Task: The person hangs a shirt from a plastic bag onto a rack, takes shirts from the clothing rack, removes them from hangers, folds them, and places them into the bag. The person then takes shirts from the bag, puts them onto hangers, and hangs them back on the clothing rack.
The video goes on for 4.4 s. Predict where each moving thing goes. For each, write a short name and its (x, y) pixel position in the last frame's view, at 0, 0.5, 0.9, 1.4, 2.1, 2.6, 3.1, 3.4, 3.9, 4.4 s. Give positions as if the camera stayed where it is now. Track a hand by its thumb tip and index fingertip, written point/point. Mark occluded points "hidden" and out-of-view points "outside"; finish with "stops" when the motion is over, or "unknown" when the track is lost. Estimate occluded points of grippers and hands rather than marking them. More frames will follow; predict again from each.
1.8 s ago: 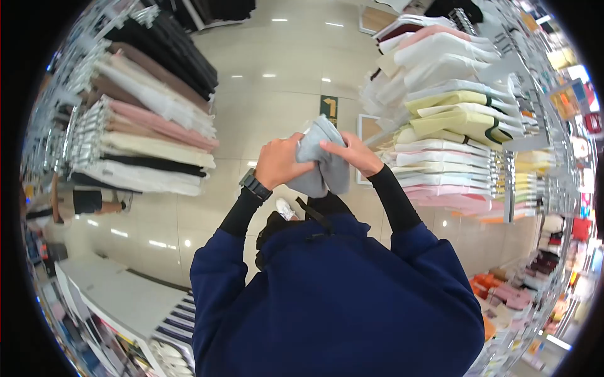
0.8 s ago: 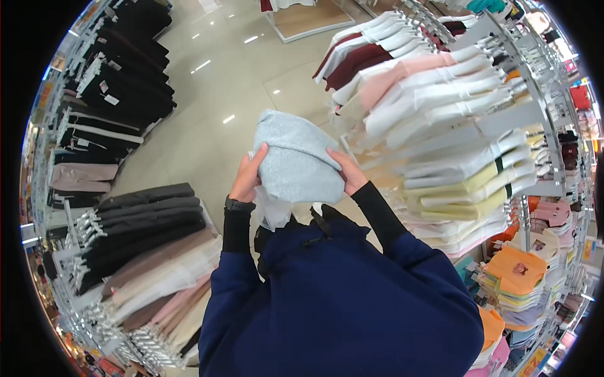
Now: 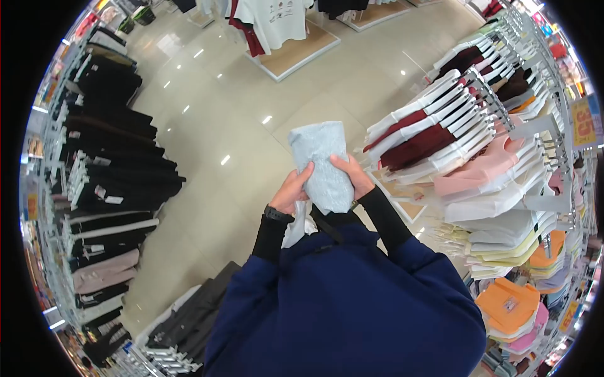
light gray garment: (323, 166) (349, 79) (376, 65) (372, 26) (381, 1) outside (431, 7) outside (422, 5) (432, 13)
translucent white plastic bag: (296, 224) (312, 93) (339, 28) outside outside outside outside outside outside outside
left hand: (310, 163)/(319, 170) (311, 56)/(322, 58) (335, 8)/(337, 12) outside outside outside outside outside outside outside
right hand: (330, 156)/(322, 153) (352, 76)/(344, 75) (380, 64)/(375, 63) (362, 26)/(375, 27) (382, 2)/(390, 0) (407, 4)/(415, 2) (430, 4)/(433, 9) outside (424, 0)/(425, 3) (434, 12)/(435, 16)

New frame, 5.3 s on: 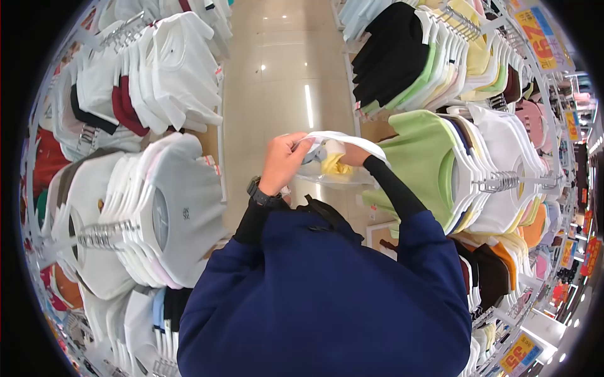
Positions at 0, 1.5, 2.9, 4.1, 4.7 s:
light gray garment: (311, 166) (290, 10) hidden hidden hidden
translucent white plastic bag: (332, 160) (288, 9) outside outside outside
yellow bear-print T-shirt: (335, 166) outside outside outside outside
left hand: (309, 139)/(313, 140) outside outside outside outside
right hand: (335, 158)/(328, 140) outside outside outside outside

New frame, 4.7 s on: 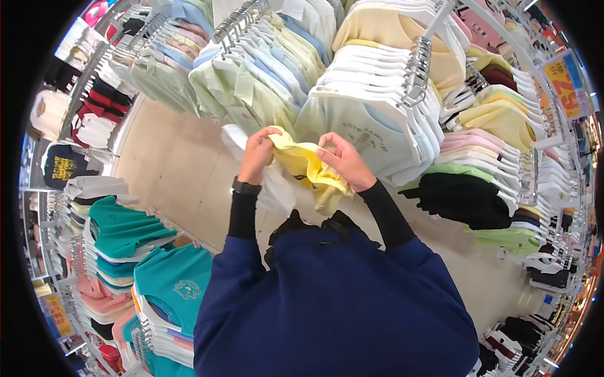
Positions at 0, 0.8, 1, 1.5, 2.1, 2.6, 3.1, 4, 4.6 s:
translucent white plastic bag: (271, 187) (313, 188) (306, 179) (306, 198) (302, 208) (295, 209) (309, 188) (313, 197) (306, 178)
yellow bear-print T-shirt: (310, 168) (343, 165) (341, 162) (344, 170) (329, 188) (324, 182) (327, 155) (329, 158) (336, 162)
white plastic hanger: (401, 111) (401, 111) (401, 111) (401, 111) (395, 112) (400, 113) (406, 187) (367, 191) (364, 182)
left hand: (276, 138)/(282, 138) (306, 138)/(308, 132) (294, 134)/(293, 129) (306, 145)/(304, 141) (322, 174)/(319, 168) (318, 159)/(315, 153) (312, 128)/(309, 123) (315, 138)/(315, 130) (354, 197)/(362, 188)
right hand: (317, 152)/(317, 149) (375, 184)/(375, 178) (383, 179)/(384, 174) (381, 171)/(383, 168) (401, 135)/(411, 124) (407, 150)/(416, 143) (410, 205)/(416, 202) (362, 204)/(368, 203) (351, 187)/(371, 174)

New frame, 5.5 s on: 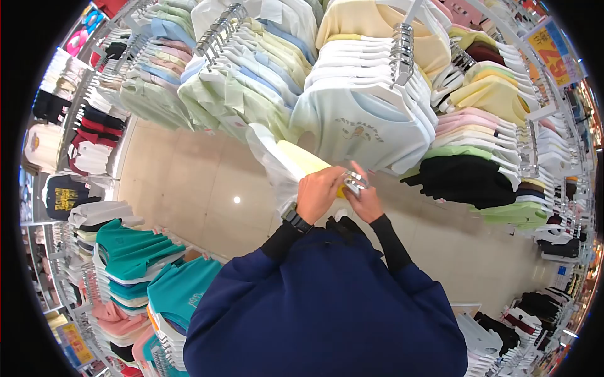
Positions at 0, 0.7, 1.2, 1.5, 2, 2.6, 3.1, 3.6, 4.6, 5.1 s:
translucent white plastic bag: (278, 174) (287, 207) (260, 171) (301, 185) (309, 195) (298, 192) (274, 195) (278, 190) (284, 186) (284, 177)
yellow bear-print T-shirt: (307, 162) (329, 149) (337, 161) (353, 164) (343, 168) (318, 161) (323, 168) (329, 164) (344, 162) (359, 154)
white plastic hanger: (351, 183) (390, 173) (414, 176) (407, 167) (384, 180) (353, 157) (315, 150) (328, 151) (375, 141) (396, 122)
left hand: (345, 177)/(345, 173) (279, 140)/(266, 120) (282, 113)/(278, 103) (309, 141)/(309, 129) (328, 159)/(330, 148) (304, 153)/(303, 144) (273, 157)/(268, 149) (280, 157)/(274, 148) (294, 148)/(289, 133) (303, 128)/(297, 110)
right hand: (345, 191)/(354, 163) (375, 174)/(376, 167) (398, 178)/(399, 169) (394, 170)/(398, 160) (401, 178)/(385, 173) (351, 169)/(362, 167) (396, 171)/(400, 163) (395, 168)/(396, 162) (394, 158)/(399, 151) (420, 140)/(420, 140)

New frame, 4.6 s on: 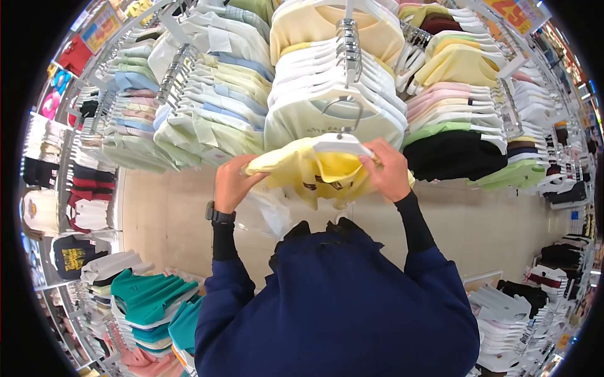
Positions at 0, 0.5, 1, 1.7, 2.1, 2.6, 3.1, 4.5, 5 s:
light gray garment: hidden hidden hidden hidden hidden (286, 193) (193, 235) (114, 204) (97, 209)
translucent white plastic bag: (264, 209) (262, 201) (290, 189) (257, 187) (276, 181) (281, 192) (189, 233) (93, 200) (87, 204)
yellow bear-print T-shirt: (321, 172) (335, 160) (332, 153) (340, 148) (340, 143) (343, 143) (343, 143) hidden hidden
white plastic hanger: (340, 145) (358, 121) (345, 115) (352, 103) (352, 103) (352, 103) (352, 103) hidden hidden
left hand: (265, 172)/(257, 159) (268, 150)/(259, 135) (280, 151)/(273, 144) (249, 142)/(247, 142) (269, 136)/(260, 123) (234, 173)/(233, 159) (163, 219)/(163, 206) (90, 203)/(91, 196) (82, 207)/(84, 204)
right hand: (361, 158)/(364, 149) (385, 132)/(387, 132) (370, 127)/(373, 123) (415, 146)/(418, 142) (423, 157)/(426, 155) (349, 182)/(351, 178) (211, 203)/(207, 200) (130, 204)/(132, 203) (107, 208)/(106, 206)

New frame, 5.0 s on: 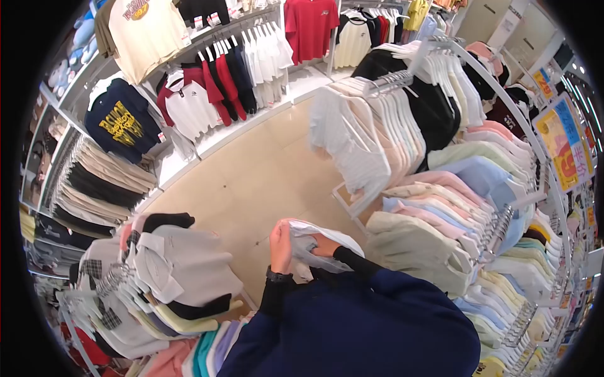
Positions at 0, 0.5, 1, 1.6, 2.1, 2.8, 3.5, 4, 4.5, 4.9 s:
light gray garment: (307, 250) (261, 173) (250, 93) (286, 36) (321, 30) (359, 30) (394, 20) (426, 33) (447, 51) (465, 57)
translucent white plastic bag: (316, 245) (262, 160) (257, 110) (251, 70) (294, 37) (337, 12) (379, 15) (410, 23) (433, 43) (441, 50)
left hand: (285, 222)/(296, 221) (228, 140)/(235, 138) (236, 90)/(240, 91) (253, 54)/(260, 55) (307, 27)/(310, 30) (354, 9)/(355, 13) (401, 18)/(398, 20) (427, 26)/(426, 28) (446, 45)/(446, 47) (456, 59)/(451, 59)
right hand: (311, 252)/(302, 235) (276, 176)/(273, 164) (260, 95)/(261, 86) (295, 37)/(291, 34) (331, 35)/(325, 33) (362, 48)/(361, 53) (389, 22)/(396, 24) (431, 38)/(430, 39) (457, 55)/(457, 54) (473, 58)/(474, 60)

